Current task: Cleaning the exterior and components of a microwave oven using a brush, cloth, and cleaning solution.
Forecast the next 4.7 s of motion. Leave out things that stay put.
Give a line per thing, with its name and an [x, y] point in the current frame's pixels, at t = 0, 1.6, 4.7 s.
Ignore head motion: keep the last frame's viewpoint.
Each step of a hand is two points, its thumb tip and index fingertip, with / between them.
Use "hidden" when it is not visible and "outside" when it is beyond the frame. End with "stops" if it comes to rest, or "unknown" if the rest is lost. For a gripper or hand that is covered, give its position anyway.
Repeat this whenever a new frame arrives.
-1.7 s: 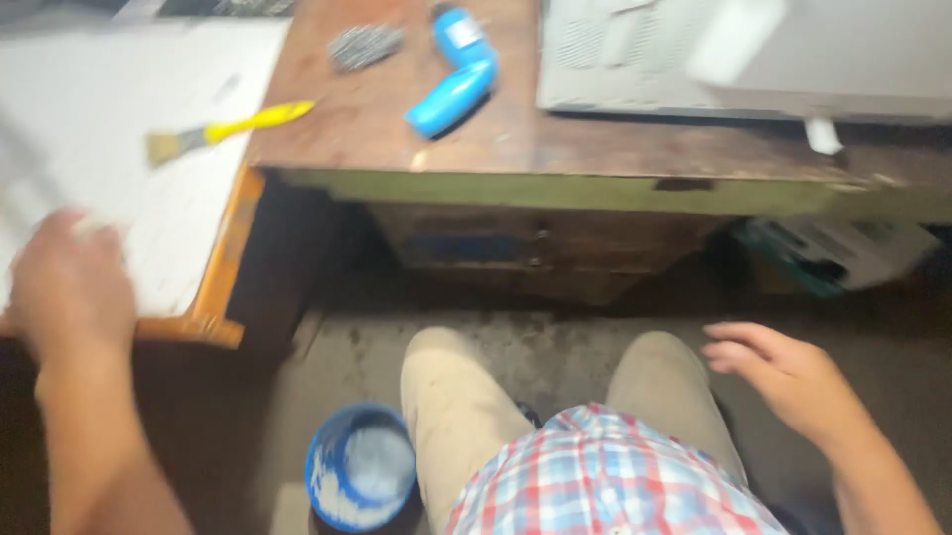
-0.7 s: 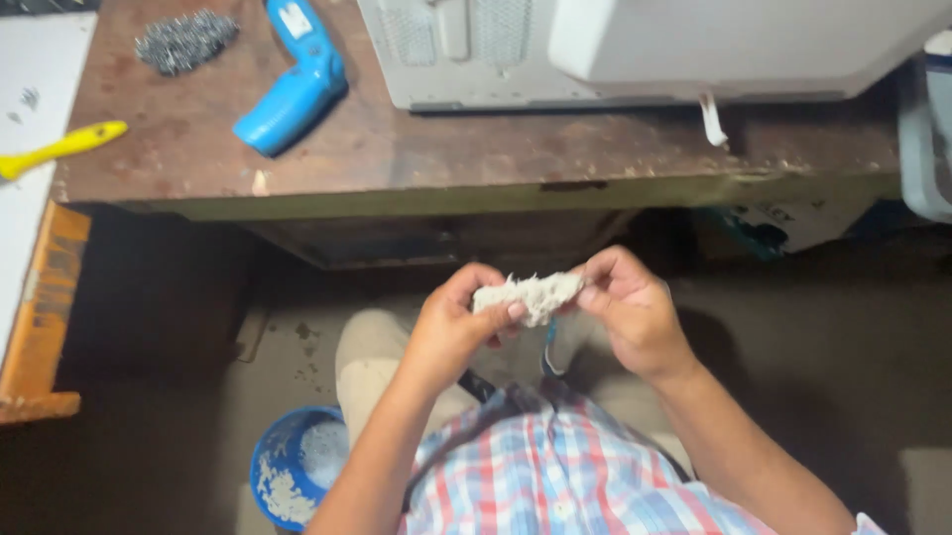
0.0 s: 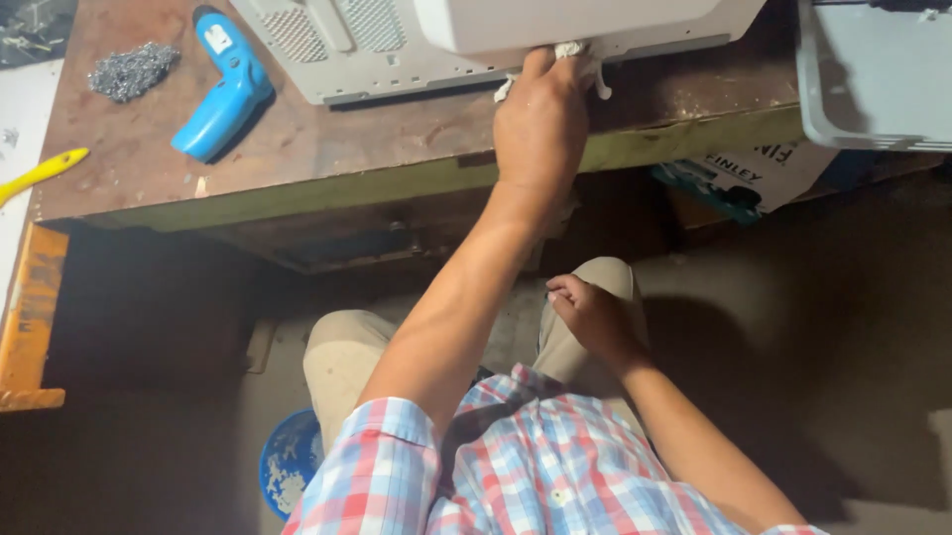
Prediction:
white cleaning rag: [565, 62] hidden [480, 358]
right hand: [555, 294]/[550, 286] [539, 301]/[533, 294] [761, 69]/[748, 76]

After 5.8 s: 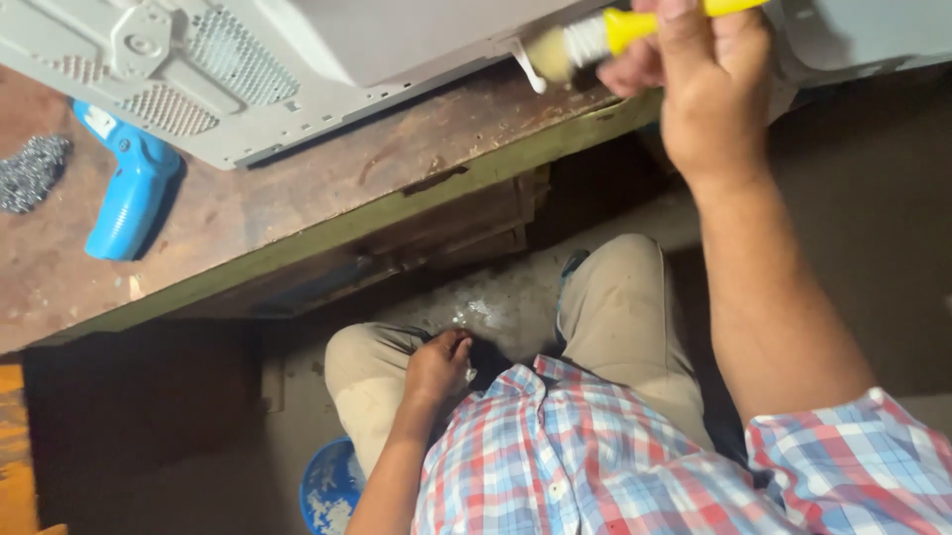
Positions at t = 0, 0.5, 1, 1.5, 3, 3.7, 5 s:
yellow-handled paintbrush: [632, 27] [757, 14] [609, 51] [650, 43] [604, 50] [552, 179] [580, 273]
white cleaning rag: [470, 373] [466, 377] [466, 376] [467, 376] [477, 367] [475, 364] [508, 57]
left hand: [467, 341]/[466, 338] [464, 345]/[463, 342] [465, 344]/[463, 342] [465, 344]/[463, 341] [474, 336]/[474, 332] [471, 331]/[474, 328] [487, 75]/[494, 64]
right hand: outside/[639, 17] [619, 30]/[607, 38] [611, 46]/[598, 45] [644, 42]/[616, 46] [574, 54]/[571, 91] [523, 173]/[523, 176] [598, 268]/[575, 268]

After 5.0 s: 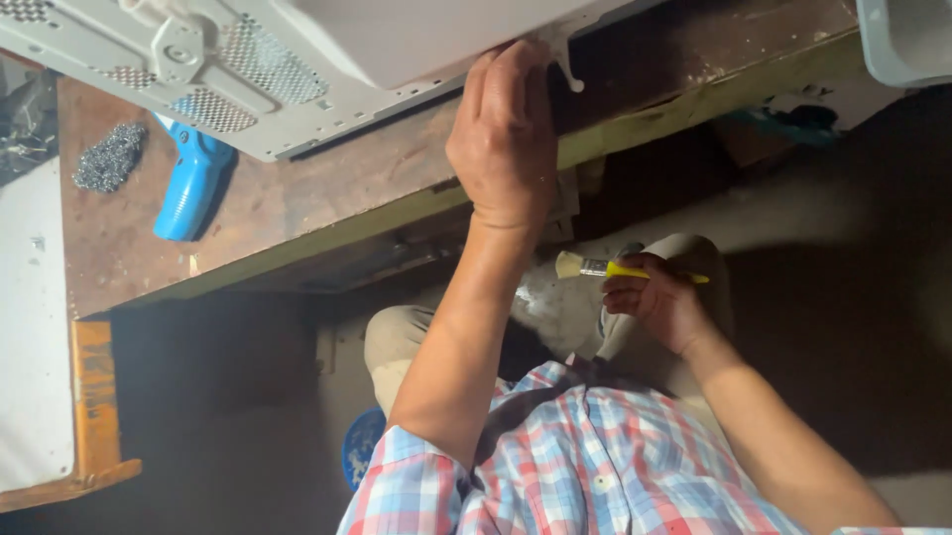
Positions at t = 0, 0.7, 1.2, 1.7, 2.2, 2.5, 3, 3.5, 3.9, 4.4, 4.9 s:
white cleaning rag: [547, 45] [506, 34] [490, 56] [574, 49] [588, 48] [545, 43] [556, 51] [442, 106] [610, 148] [374, 141] [429, 90]
left hand: [524, 65]/[531, 52] [508, 74]/[511, 57] [458, 91]/[458, 89] [570, 91]/[568, 75] [710, 28]/outside [651, 23]/[646, 16] [535, 62]/[508, 83] [383, 133]/[385, 125] [564, 132]/[570, 116] [354, 155]/[349, 146] [503, 99]/[483, 73]
right hand: [644, 266]/[620, 264] [630, 257]/[599, 268] [623, 260]/[593, 269] [625, 251]/[593, 263] [624, 255]/[593, 269] [629, 255]/[598, 268] [628, 253]/[597, 267] [641, 248]/[609, 253] [635, 247]/[604, 262] [638, 255]/[607, 265] [643, 256]/[616, 262]

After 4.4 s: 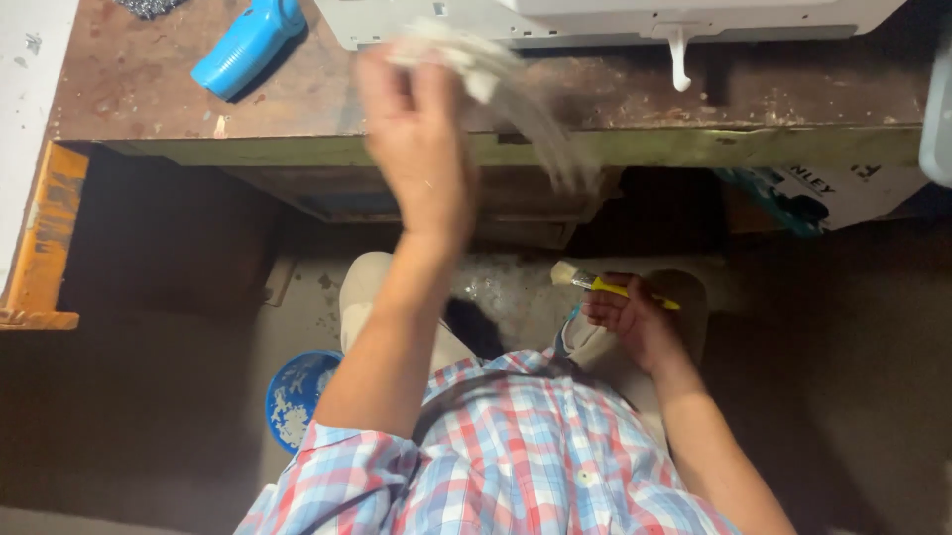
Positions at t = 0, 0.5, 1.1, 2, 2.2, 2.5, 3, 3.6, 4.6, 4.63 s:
yellow-handled paintbrush: [610, 288] [617, 287] [616, 286] [615, 290] [617, 290] [614, 287] [616, 289] [610, 292] [591, 291] [589, 292]
white cleaning rag: [476, 67] [530, 44] [459, 46] outside outside outside outside outside outside outside
left hand: [451, 73]/[448, 63] [597, 79]/[589, 47] [525, 46]/[516, 42] outside [509, 23]/outside [539, 2]/outside outside outside outside outside
right hand: [634, 278]/[602, 279] [640, 280]/[611, 279] [636, 276]/[604, 280] [631, 278]/[603, 281] [633, 278]/[605, 281] [631, 279]/[605, 279] [628, 276]/[603, 281] [623, 279]/[598, 284] [606, 282]/[579, 286] [605, 281]/[577, 287]

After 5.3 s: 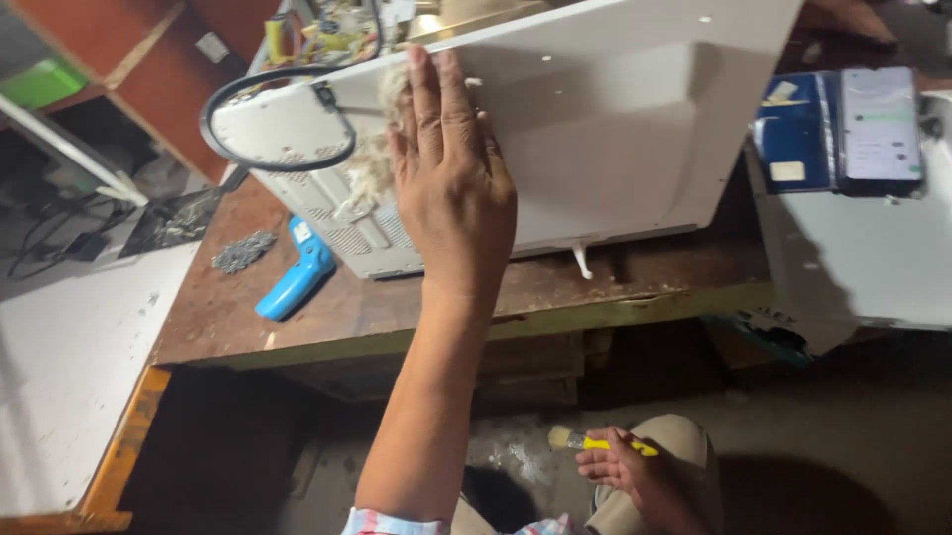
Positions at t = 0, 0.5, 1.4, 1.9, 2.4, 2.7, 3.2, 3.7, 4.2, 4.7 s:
white cleaning rag: [399, 119] [661, 61] [580, 68] [530, 118] [466, 126] [542, 152] [641, 185] [631, 222] [623, 257] [404, 288]
left hand: [490, 115]/[461, 52] [699, 118]/[782, 65] [670, 99]/[681, 65] [566, 172]/[590, 139] [492, 154]/[488, 115] unknown

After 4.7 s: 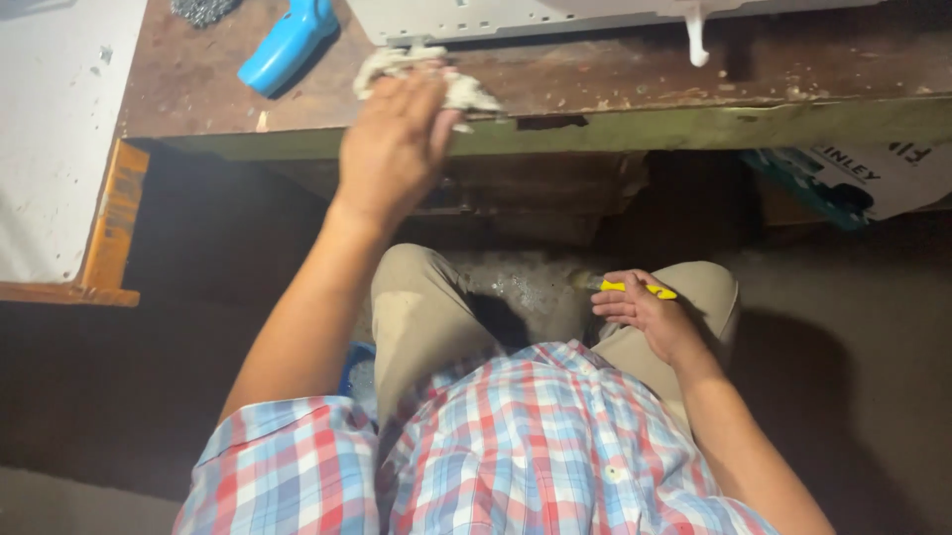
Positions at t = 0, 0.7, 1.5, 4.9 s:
yellow-handled paintbrush: [622, 287] [600, 285] [587, 293] hidden
white cleaning rag: [424, 77] [528, 256] [542, 266] [393, 419]
left hand: [454, 111]/[446, 79] [508, 273]/[511, 249] [524, 247]/[544, 253] [383, 401]/[391, 402]
right hand: [627, 273]/[606, 283] [628, 271]/[583, 279] [594, 284]/[568, 289] unknown

